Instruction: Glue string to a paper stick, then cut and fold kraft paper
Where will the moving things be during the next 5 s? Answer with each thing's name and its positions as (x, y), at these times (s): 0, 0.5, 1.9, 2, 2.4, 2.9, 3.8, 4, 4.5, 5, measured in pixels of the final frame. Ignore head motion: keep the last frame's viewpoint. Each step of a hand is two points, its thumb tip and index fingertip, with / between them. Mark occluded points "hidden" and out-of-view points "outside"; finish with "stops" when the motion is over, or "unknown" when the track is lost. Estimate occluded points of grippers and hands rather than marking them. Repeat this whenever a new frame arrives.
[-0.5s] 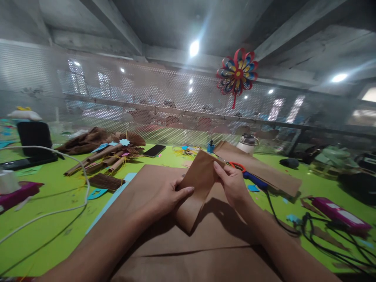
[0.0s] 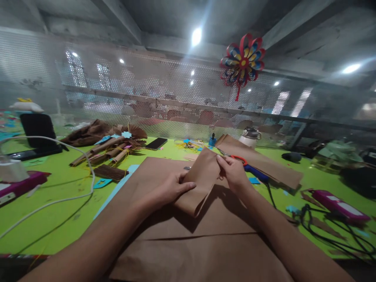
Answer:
folded kraft paper piece: (199, 183) (197, 197) (193, 201) (193, 200) (194, 202) (194, 202) (195, 203) (195, 206) (196, 205) (196, 187)
left hand: (198, 186)/(200, 181) (192, 201)/(194, 183) (198, 270)/(203, 228) (198, 269)/(203, 226) (199, 268)/(202, 224) (199, 270)/(197, 231) (183, 256)/(180, 231) (182, 260)/(180, 231) (181, 260)/(183, 235) (166, 204)/(169, 187)
right hand: (216, 156)/(215, 165) (209, 179)/(210, 183) (209, 177)/(209, 181) (209, 177)/(209, 181) (210, 177)/(212, 181) (211, 178)/(211, 176) (202, 253)/(189, 238) (211, 252)/(200, 245) (206, 181)/(214, 181) (221, 166)/(224, 168)

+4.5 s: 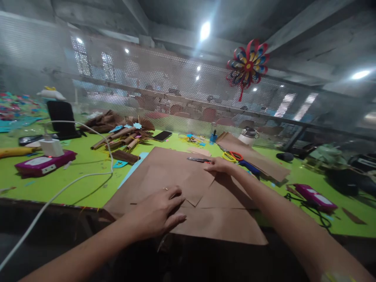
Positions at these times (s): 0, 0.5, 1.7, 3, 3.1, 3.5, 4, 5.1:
folded kraft paper piece: (196, 186) (198, 170) (209, 207) (201, 172) (199, 167) (196, 162) stops
left hand: (185, 218)/(186, 205) (176, 179)/(176, 170) (196, 165)/(187, 171) (201, 165)/(207, 165) (201, 164)/(207, 166) (202, 163)/(210, 164) (198, 154)/(206, 160) (202, 162)/(205, 162)
right hand: (205, 170)/(212, 170) (219, 156)/(221, 159) (223, 198)/(211, 187) (213, 185)/(205, 180) (210, 182)/(204, 181) (203, 169)/(203, 177) (204, 167)/(210, 178) (203, 169)/(210, 181)

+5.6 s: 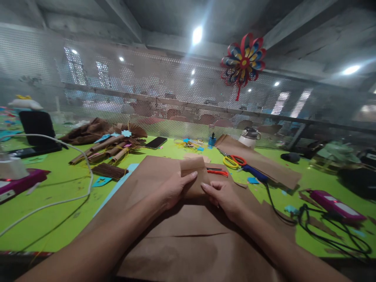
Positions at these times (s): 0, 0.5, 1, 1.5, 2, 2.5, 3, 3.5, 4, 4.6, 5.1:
folded kraft paper piece: (194, 177) (194, 177) (195, 178) (194, 179) (194, 178) (196, 179) (199, 172) (201, 172) (201, 171) stops
left hand: (200, 175)/(202, 171) (198, 174)/(201, 172) (199, 175)/(201, 171) (199, 175)/(201, 173) (199, 175)/(201, 172) (201, 175)/(202, 173) (207, 187)/(207, 189) (207, 190)/(207, 195) (206, 188)/(203, 195) (204, 188)/(202, 196) (204, 186)/(199, 198)
right hand: (201, 184)/(214, 197) (202, 183)/(211, 196) (201, 184)/(211, 196) (201, 185)/(212, 196) (204, 181)/(211, 191) (200, 187)/(203, 192) (203, 182)/(208, 189) (205, 181)/(210, 189) (204, 188)/(204, 191) (209, 183)/(209, 188) (212, 180)/(209, 186)

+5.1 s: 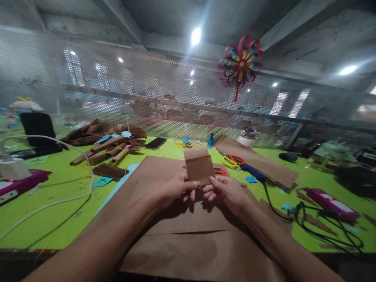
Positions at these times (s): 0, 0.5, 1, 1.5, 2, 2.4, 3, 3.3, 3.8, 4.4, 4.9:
folded kraft paper piece: (199, 168) (198, 168) (200, 174) (201, 174) (201, 213) (200, 190) (201, 203) (202, 201) (201, 197) stops
left hand: (203, 185)/(198, 196) (204, 187)/(201, 194) (202, 195)/(196, 201) (194, 169)/(192, 173) (201, 196)/(204, 194) (199, 186)/(201, 182) (194, 217)/(194, 213) (194, 211)/(195, 214) (192, 201)/(191, 205) (191, 196)/(191, 197) (191, 196)/(189, 195)
right hand: (210, 179)/(208, 185) (202, 185)/(202, 192) (211, 179)/(209, 182) (215, 177)/(217, 183) (220, 205)/(208, 210) (211, 203)/(208, 209) (211, 213)/(209, 218) (211, 210)/(207, 214) (211, 202)/(215, 210) (208, 199)/(214, 206) (208, 200)/(209, 205)

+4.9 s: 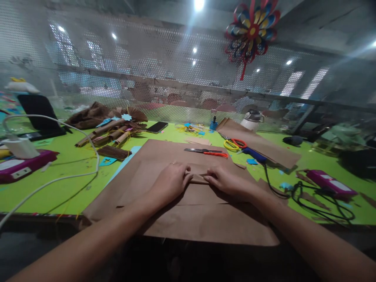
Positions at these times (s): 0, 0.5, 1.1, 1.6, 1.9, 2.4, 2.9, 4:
left hand: (190, 174)/(188, 174) (204, 210)/(203, 183) (203, 210)/(206, 191) (202, 211)/(206, 191) (202, 210)/(206, 192) (204, 210)/(205, 190) (201, 210)/(205, 189) (203, 209)/(203, 193)
right hand: (206, 178)/(208, 183) (205, 177)/(208, 184) (206, 178)/(208, 183) (207, 179)/(213, 184) (206, 179)/(214, 184) (207, 186)/(200, 186) (206, 195)/(200, 191) (212, 191)/(207, 191)

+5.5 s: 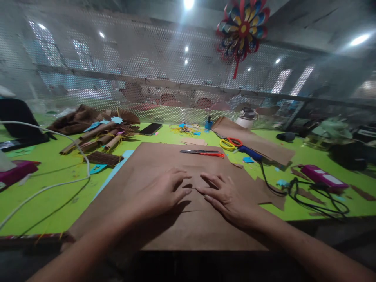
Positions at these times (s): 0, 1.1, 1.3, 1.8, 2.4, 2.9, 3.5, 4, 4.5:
left hand: (191, 190)/(194, 180) (187, 179)/(187, 179) (188, 179)/(188, 175) (187, 179)/(188, 180) (185, 191)/(195, 190) (182, 195)/(196, 188) (183, 199)/(194, 193) (183, 195)/(193, 189) (186, 195)/(190, 200)
right hand: (207, 198)/(196, 192) (208, 197)/(197, 191) (208, 197)/(196, 190) (208, 197)/(196, 190) (208, 197)/(195, 189) (209, 197)/(195, 191) (208, 197)/(199, 183) (208, 197)/(203, 182) (207, 197)/(202, 185)

